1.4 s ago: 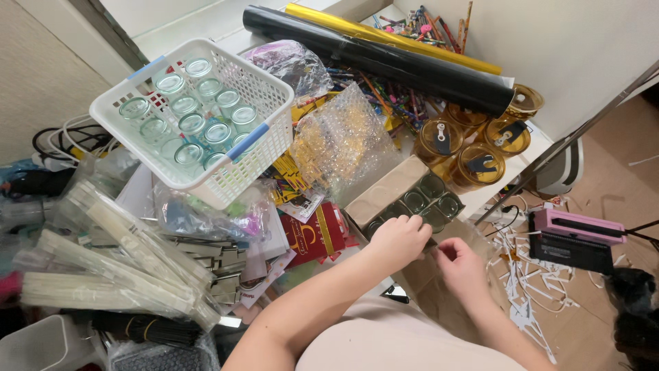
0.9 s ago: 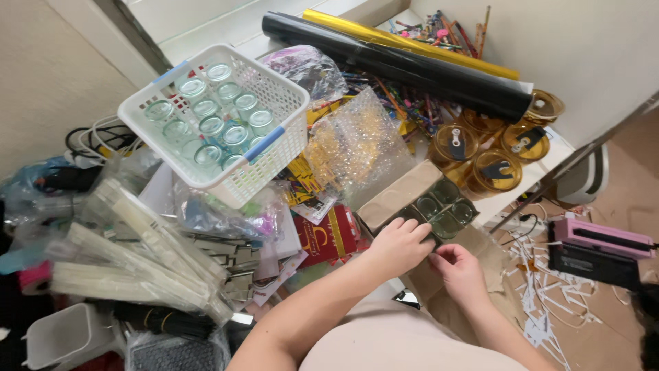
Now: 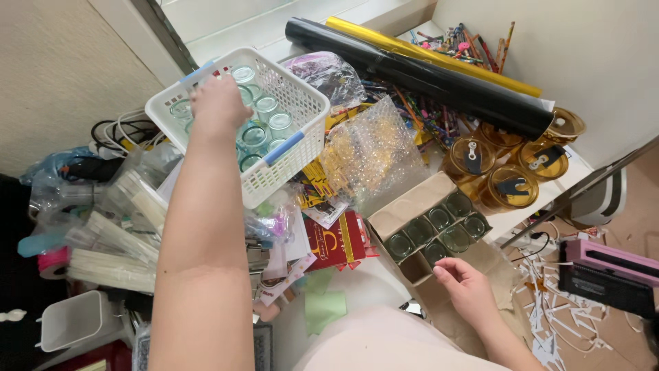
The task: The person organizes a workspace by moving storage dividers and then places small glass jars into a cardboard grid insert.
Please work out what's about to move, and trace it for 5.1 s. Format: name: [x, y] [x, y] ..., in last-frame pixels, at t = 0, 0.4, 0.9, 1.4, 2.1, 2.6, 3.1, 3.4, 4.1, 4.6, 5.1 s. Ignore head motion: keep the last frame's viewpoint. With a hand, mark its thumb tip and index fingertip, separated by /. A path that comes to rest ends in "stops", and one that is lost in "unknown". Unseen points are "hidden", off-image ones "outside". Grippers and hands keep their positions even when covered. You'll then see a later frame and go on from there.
small clear glass jar: [218, 85] [220, 83] [228, 60] [444, 259] [414, 265] [418, 268] [418, 268] hidden hidden hidden hidden
brown cardboard box flap: [453, 304] [453, 304] [453, 304] [453, 304] [453, 304] [453, 304] [453, 304] [453, 304] [501, 270] [459, 236] [438, 210]
left hand: [252, 110]/[230, 90] [251, 101]/[214, 77] [249, 69]/[219, 56] [434, 271]/[440, 238] [407, 286]/[409, 245] [411, 285]/[419, 255] [410, 285]/[418, 256] [424, 280]/[447, 269] [433, 274]/[454, 260] [429, 235]/[434, 228] [400, 217]/[393, 220]
right hand: [437, 271]/[435, 267] [438, 272]/[436, 268] [448, 267]/[445, 263] [481, 262]/[449, 246] [404, 278]/[418, 261] [425, 295]/[435, 250] [462, 278]/[467, 247] [514, 284]/[536, 273] [529, 282]/[527, 281] [479, 213]/[475, 221] [437, 224]/[438, 218]

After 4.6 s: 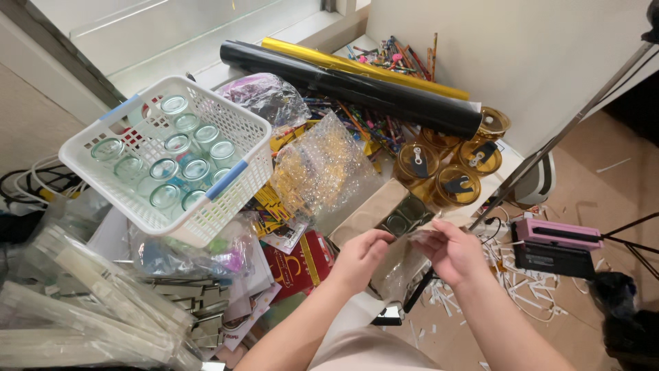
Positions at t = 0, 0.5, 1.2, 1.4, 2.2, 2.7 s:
brown cardboard box flap: [405, 263] [387, 230] [376, 217] [375, 218] [374, 225] [392, 221]
bubble wrap sheet: [325, 171] [325, 171] [325, 171] [325, 171] [357, 175] [385, 212]
left hand: [388, 247]/[393, 238] [360, 231]/[354, 234] [354, 228]/[347, 235] [349, 213]/[337, 215] [344, 159]/[342, 158] [408, 236]/[403, 232]
right hand: [432, 217]/[430, 226] [396, 232]/[396, 226] [364, 253]/[370, 220] [363, 255]/[369, 218] [364, 255]/[370, 218] [375, 262]/[385, 251]

